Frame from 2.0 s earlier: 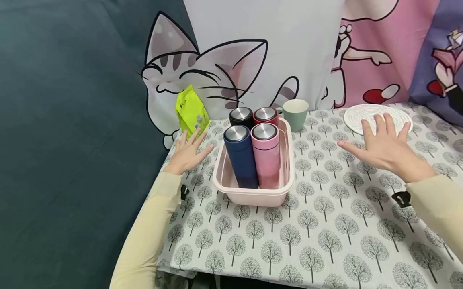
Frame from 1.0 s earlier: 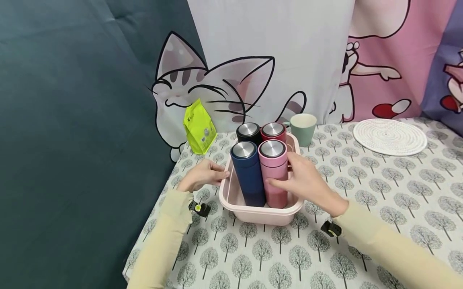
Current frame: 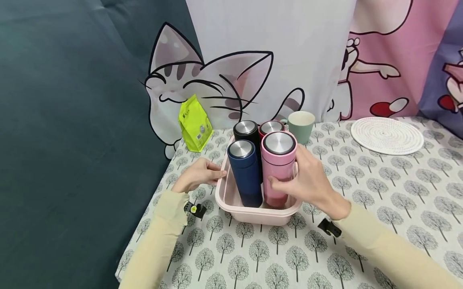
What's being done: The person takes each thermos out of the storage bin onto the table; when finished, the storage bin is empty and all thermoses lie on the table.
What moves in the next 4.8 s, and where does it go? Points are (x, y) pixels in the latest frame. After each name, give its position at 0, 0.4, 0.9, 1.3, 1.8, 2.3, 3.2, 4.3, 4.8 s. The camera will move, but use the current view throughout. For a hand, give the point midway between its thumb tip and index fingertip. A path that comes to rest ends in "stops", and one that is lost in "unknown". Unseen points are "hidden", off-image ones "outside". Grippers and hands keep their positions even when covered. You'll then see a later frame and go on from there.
pink thermos: (278, 170) (284, 160) (303, 143) (324, 136) (332, 132) (328, 138) (328, 142) (332, 140) (332, 140)
right hand: (275, 161) (283, 153) (302, 136) (326, 128) (332, 125) (329, 132) (329, 136) (315, 147) (283, 143)

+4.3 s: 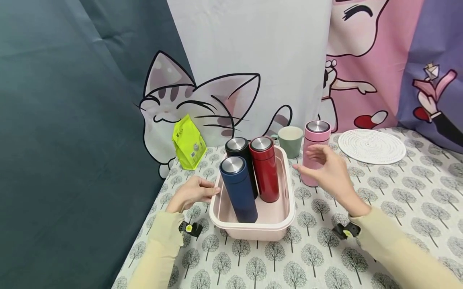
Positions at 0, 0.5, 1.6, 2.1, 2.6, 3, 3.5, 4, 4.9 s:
red thermos: (265, 169) (265, 169) (265, 165) (264, 159) (264, 154) (267, 146) (279, 134) (297, 132) (322, 147)
right hand: (302, 158) (272, 156) (263, 160) (264, 155) (266, 152) (270, 145) (282, 134) (301, 131) (325, 145)

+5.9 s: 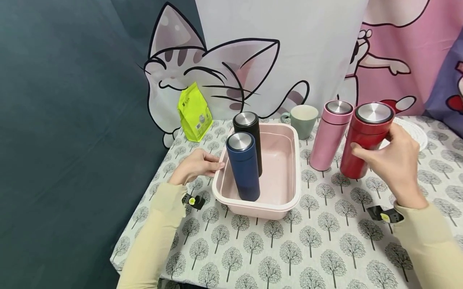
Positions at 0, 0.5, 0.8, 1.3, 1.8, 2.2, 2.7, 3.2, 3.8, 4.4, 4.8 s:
right hand: (365, 137) (372, 135) (374, 137) (375, 133) (379, 132) (388, 132) (393, 131) (360, 137) (326, 148) (289, 155) (264, 163)

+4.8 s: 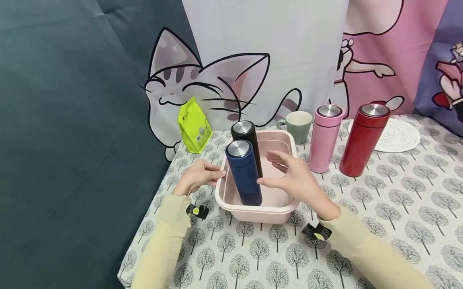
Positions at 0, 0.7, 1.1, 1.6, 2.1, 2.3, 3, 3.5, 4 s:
blue thermos: (245, 173) (245, 173) (245, 174) (246, 173) (249, 168) (252, 165) (269, 154) (284, 144) (308, 131)
right hand: (262, 167) (244, 171) (241, 173) (243, 175) (247, 166) (250, 163) (266, 150) (282, 140) (304, 131)

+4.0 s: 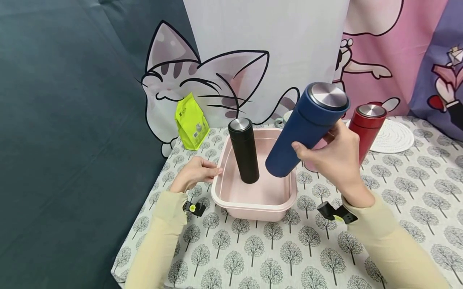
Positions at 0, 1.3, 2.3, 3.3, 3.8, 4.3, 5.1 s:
blue thermos: (305, 131) (343, 140) (364, 153) (386, 153) (394, 148) (399, 145) (405, 146)
right hand: (302, 131) (343, 139) (362, 149) (385, 152) (397, 148) (403, 141) (406, 143)

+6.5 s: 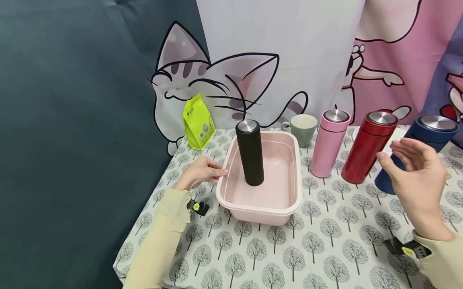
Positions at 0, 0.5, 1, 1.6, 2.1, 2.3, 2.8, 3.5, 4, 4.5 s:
black thermos: (250, 153) (250, 153) (250, 153) (250, 153) (250, 153) (250, 153) (250, 153) (251, 153) (259, 149) (266, 141)
right hand: (392, 148) (352, 146) (325, 143) (291, 143) (271, 142) (264, 144) (254, 148) (250, 151) (258, 147) (266, 139)

